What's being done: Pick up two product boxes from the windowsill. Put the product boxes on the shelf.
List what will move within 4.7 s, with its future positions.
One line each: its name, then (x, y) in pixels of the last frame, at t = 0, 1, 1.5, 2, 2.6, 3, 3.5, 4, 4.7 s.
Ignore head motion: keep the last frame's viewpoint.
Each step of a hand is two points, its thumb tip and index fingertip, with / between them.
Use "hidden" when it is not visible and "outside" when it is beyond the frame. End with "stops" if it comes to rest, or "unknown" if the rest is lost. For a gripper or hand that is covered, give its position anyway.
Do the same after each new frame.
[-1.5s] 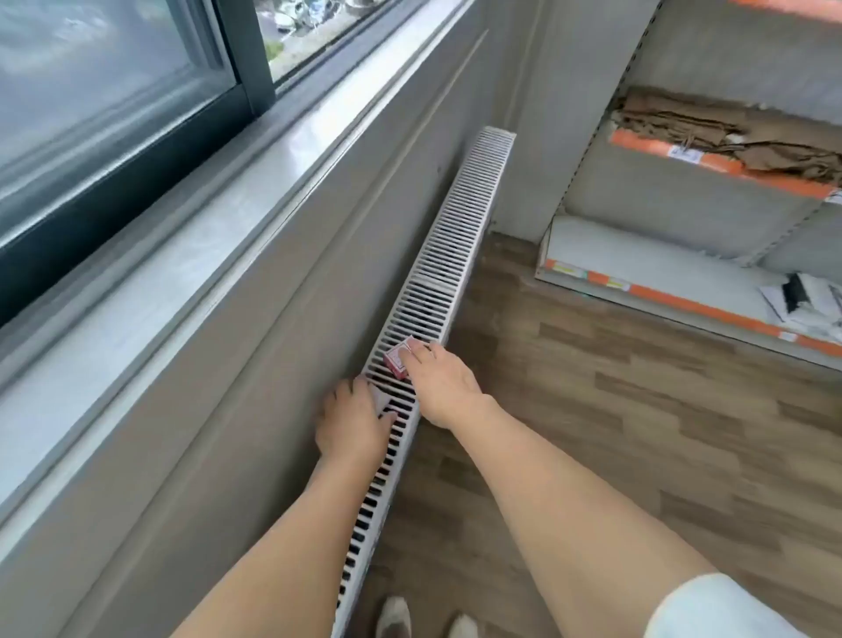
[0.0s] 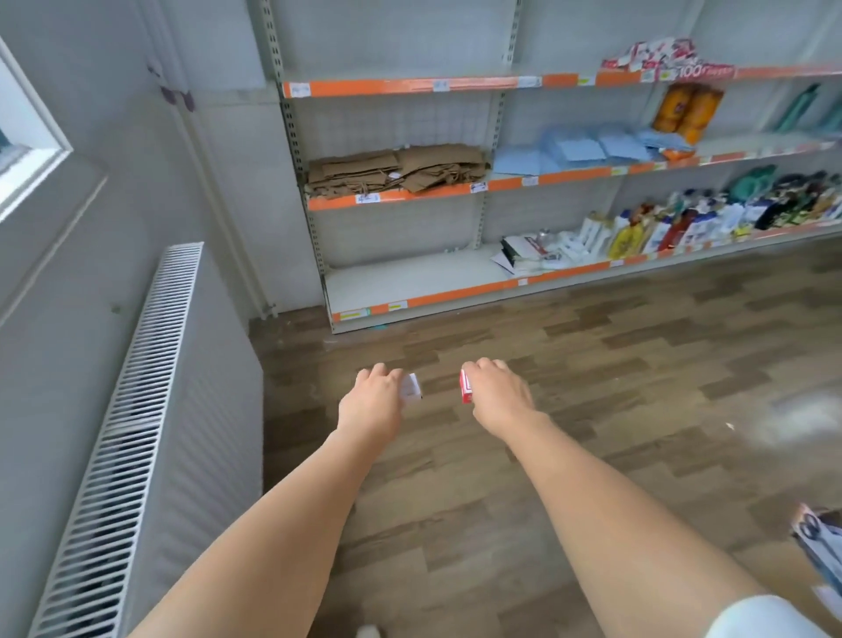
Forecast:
small flat white box: (410, 387) (487, 225) (524, 173) (533, 134) (538, 95) (528, 68) (501, 66) (481, 68) (472, 67)
small red box with white label: (466, 385) (519, 232) (553, 179) (557, 142) (557, 96) (543, 73) (519, 66) (502, 68) (492, 67)
left hand: (391, 395)/(400, 374) (474, 224)/(484, 218) (515, 172)/(520, 168) (526, 136)/(528, 131) (533, 96)/(533, 90) (523, 70)/(522, 65) (496, 66)/(498, 61) (476, 66)/(478, 62) (472, 65)/(470, 57)
right hand: (482, 395)/(468, 373) (529, 236)/(522, 220) (565, 178)/(554, 167) (566, 142)/(559, 134) (566, 97)/(560, 91) (553, 75)/(544, 66) (525, 67)/(519, 60) (508, 68)/(501, 63) (496, 67)/(490, 59)

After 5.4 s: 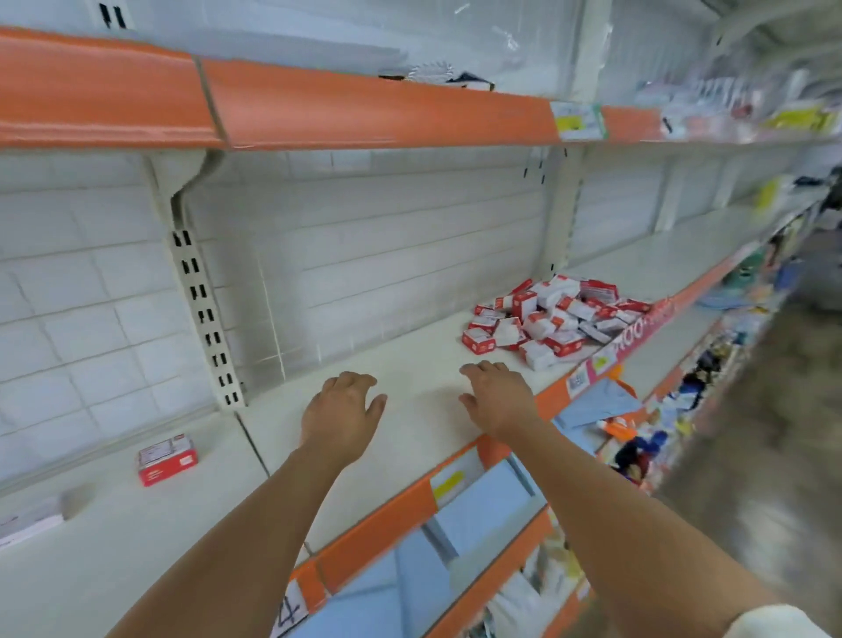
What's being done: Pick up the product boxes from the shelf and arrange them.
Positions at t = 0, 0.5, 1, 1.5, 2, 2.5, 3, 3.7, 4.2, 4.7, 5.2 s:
small red box with white label: (478, 341) (478, 341) (478, 341) (485, 344) (462, 358) (384, 427) (198, 555) (176, 527) (183, 503) (181, 482) (178, 474)
small white box with red end: (537, 354) (537, 354) (531, 358) (525, 362) (520, 365) (440, 406) (298, 491) (302, 457) (317, 447) stops
left hand: (379, 389)/(372, 375) (487, 375)/(474, 357) (475, 352)/(480, 314) (470, 347)/(490, 321) (473, 359)/(459, 343) (396, 422)/(377, 408) (206, 551)/(184, 526) (181, 522)/(166, 492) (179, 523)/(163, 470) (163, 488)/(160, 461) (165, 483)/(157, 443)
right hand: (460, 390)/(461, 365) (538, 362)/(547, 334) (523, 350)/(533, 333) (523, 352)/(524, 335) (527, 363)/(523, 339) (459, 408)/(437, 384) (323, 490)/(286, 466) (314, 458)/(296, 435) (189, 498)/(177, 460) (189, 471)/(186, 450) (186, 464)/(177, 430)

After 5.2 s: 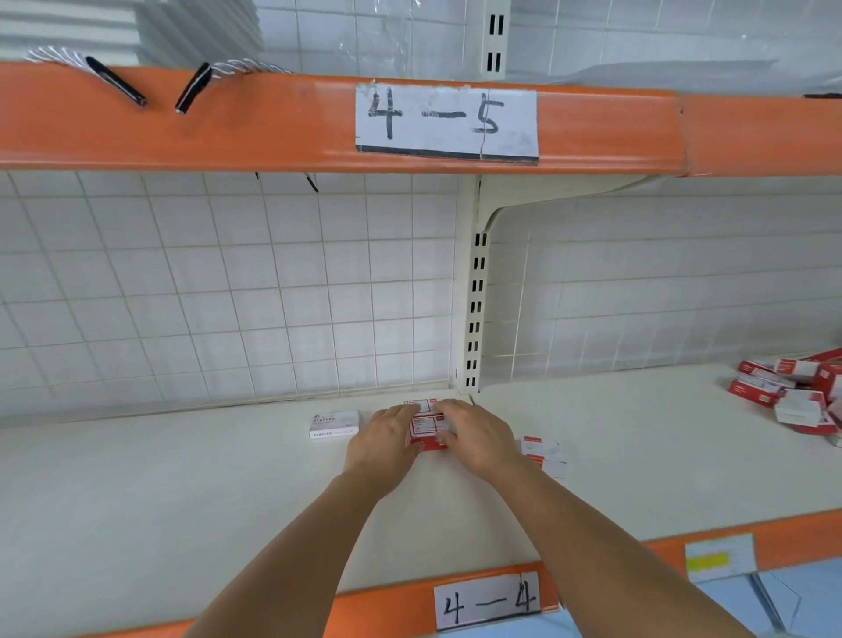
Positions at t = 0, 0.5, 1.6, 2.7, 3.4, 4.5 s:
small flat white box: (334, 425) (334, 425) (334, 425) (334, 425) (294, 429) (288, 427)
small white box with red end: (543, 456) hidden (308, 441) (168, 439) (180, 441) (162, 442)
left hand: (419, 435)/(418, 400) (420, 431)/(411, 398) (186, 466)/(187, 438) (154, 436)/(162, 403) (164, 432)/(190, 418) (343, 452)/(353, 425)
right hand: (437, 426)/(432, 396) (463, 428)/(478, 402) (318, 443)/(311, 413) (171, 433)/(180, 414) (303, 435)/(294, 407) (450, 471)/(469, 438)

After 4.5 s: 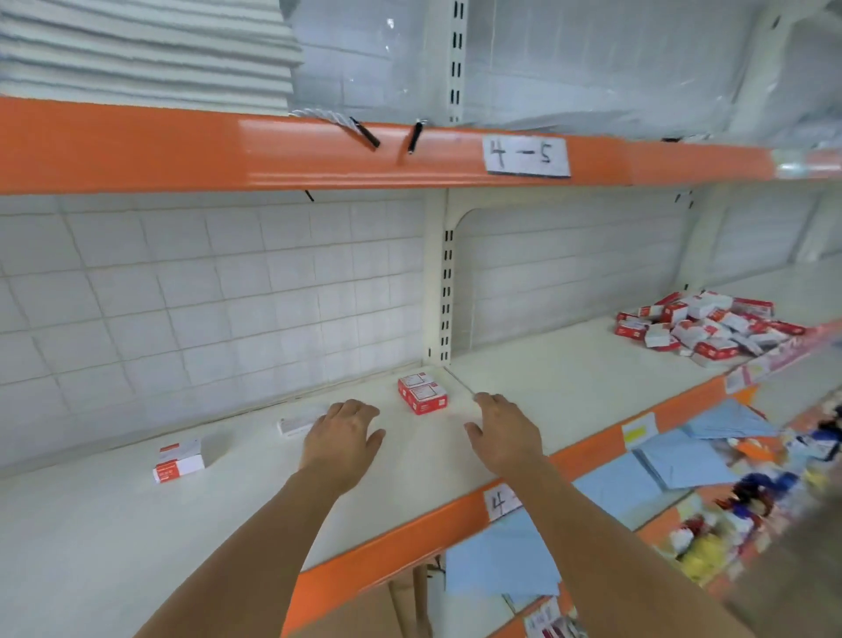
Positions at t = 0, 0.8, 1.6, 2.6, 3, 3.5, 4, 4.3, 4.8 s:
small white box with red end: (660, 337) (660, 337) (667, 334) (601, 370) (501, 410) (423, 444) (392, 446) (377, 444) (352, 441)
small red box with white label: (717, 349) (717, 349) (715, 346) (654, 366) (563, 404) (492, 416) (453, 419) (448, 423) (428, 427)
left hand: (382, 420)/(379, 400) (673, 390)/(665, 374) (676, 334)/(660, 313) (608, 366)/(598, 351) (502, 408)/(498, 385) (417, 449)/(415, 410) (383, 455)/(387, 413) (390, 432)/(381, 399) (427, 426)/(423, 406)
right hand: (469, 416)/(475, 390) (757, 405)/(756, 381) (708, 347)/(722, 337) (651, 361)/(646, 355) (560, 402)/(558, 395) (487, 415)/(489, 411) (437, 431)/(449, 403) (451, 433)/(443, 397) (434, 409)/(431, 410)

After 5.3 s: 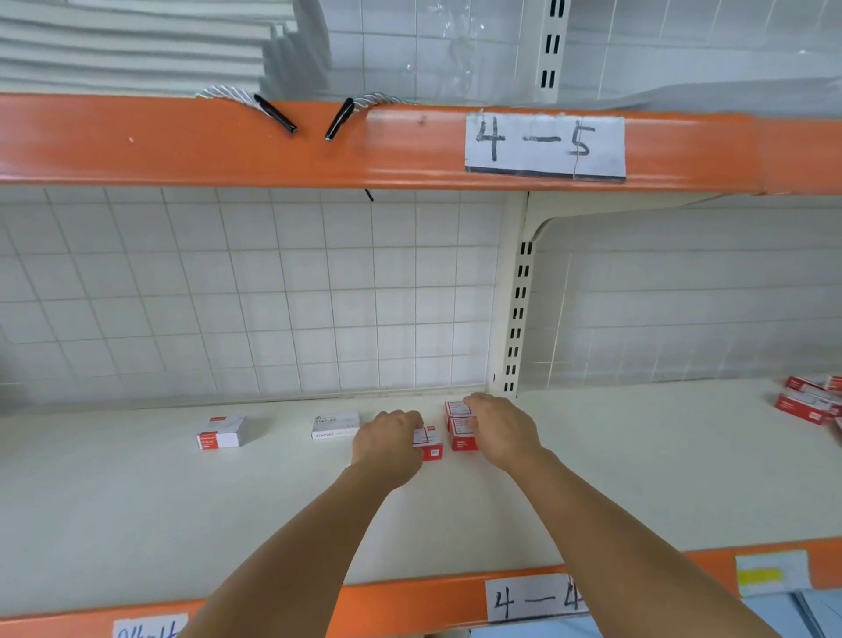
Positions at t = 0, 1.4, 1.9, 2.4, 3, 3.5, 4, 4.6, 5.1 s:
small white box with red end: (221, 433) (221, 433) (221, 433) (221, 433) (221, 433) (211, 433) (218, 433) (203, 428) (197, 428)
small white box with red end: hidden (377, 468) (320, 466) (234, 454) (192, 471) (143, 456) (146, 437) (163, 431) (162, 429)
small red box with white label: (426, 442) (429, 415) stops
left hand: (416, 441)/(421, 415) (348, 413)/(351, 404) (252, 449)/(261, 430) (189, 433)/(204, 398) (185, 477)/(212, 440) (156, 470)/(169, 441) (124, 438)/(170, 413) (153, 432)/(186, 407) (154, 433)/(186, 405)
right hand: (477, 416)/(468, 409) (373, 478)/(372, 434) (318, 472)/(321, 440) (229, 457)/(257, 435) (190, 476)/(210, 445) (216, 420)/(220, 412) (216, 431)/(230, 407) (205, 426)/(219, 405) (202, 427)/(218, 404)

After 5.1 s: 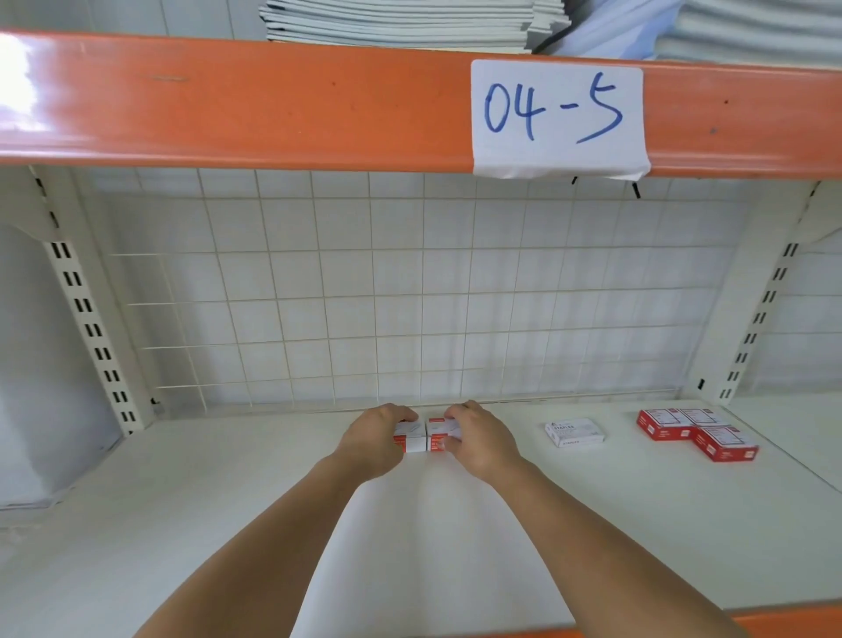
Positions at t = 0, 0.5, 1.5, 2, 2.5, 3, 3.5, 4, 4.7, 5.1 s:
small red box with white label: hidden hidden outside outside outside outside outside outside outside (750, 515)
small flat white box: hidden hidden hidden outside outside outside outside outside outside (836, 505)
left hand: (396, 439)/(414, 409) (507, 453)/(506, 423) outside outside outside outside outside outside outside (775, 526)/(739, 484)
right hand: (443, 433)/(444, 408) (543, 457)/(556, 427) outside outside outside outside outside outside outside outside/(824, 482)

